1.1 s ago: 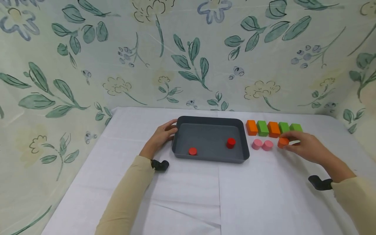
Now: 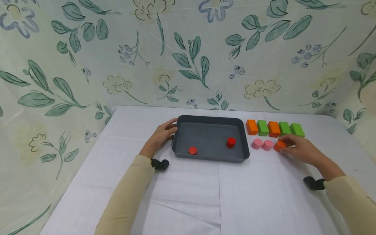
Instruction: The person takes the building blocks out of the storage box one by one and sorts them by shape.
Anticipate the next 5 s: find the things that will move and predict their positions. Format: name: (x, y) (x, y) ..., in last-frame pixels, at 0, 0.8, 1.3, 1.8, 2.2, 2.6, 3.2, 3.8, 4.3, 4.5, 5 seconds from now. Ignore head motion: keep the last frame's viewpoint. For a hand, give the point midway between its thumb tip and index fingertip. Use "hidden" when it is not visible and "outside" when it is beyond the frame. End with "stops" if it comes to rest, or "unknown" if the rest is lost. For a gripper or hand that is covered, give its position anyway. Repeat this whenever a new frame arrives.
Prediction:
red cylinder block: (231, 142) (231, 142) (231, 142) (231, 142) (231, 142) (230, 142) (232, 137) (240, 131) (256, 128) (271, 128) (297, 137)
right hand: (282, 146) (285, 144) (282, 132) (254, 129) (237, 139) (233, 142) (233, 139) (241, 133) (257, 130) (270, 130) (298, 138)

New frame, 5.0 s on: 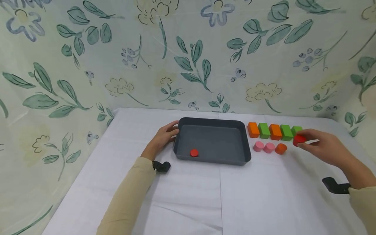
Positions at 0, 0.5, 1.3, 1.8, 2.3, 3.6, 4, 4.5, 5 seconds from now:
red cylinder block: (299, 140) (300, 146) (293, 150) (293, 150) (293, 150) hidden (293, 151) stops
right hand: (299, 141) (302, 147) (297, 150) (296, 151) (296, 150) (245, 132) (224, 134) (205, 143) (197, 152)

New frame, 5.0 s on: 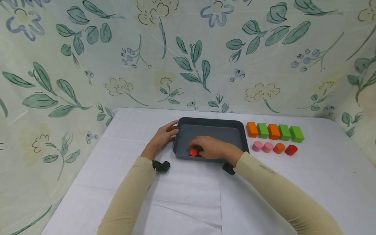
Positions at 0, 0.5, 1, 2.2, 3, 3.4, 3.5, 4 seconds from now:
red cylinder block: (194, 152) (193, 152) (196, 148) (223, 134) (290, 128) (309, 140) (310, 141) hidden
right hand: (196, 151) (196, 154) (198, 150) (226, 136) (292, 130) (312, 140) (312, 142) unknown

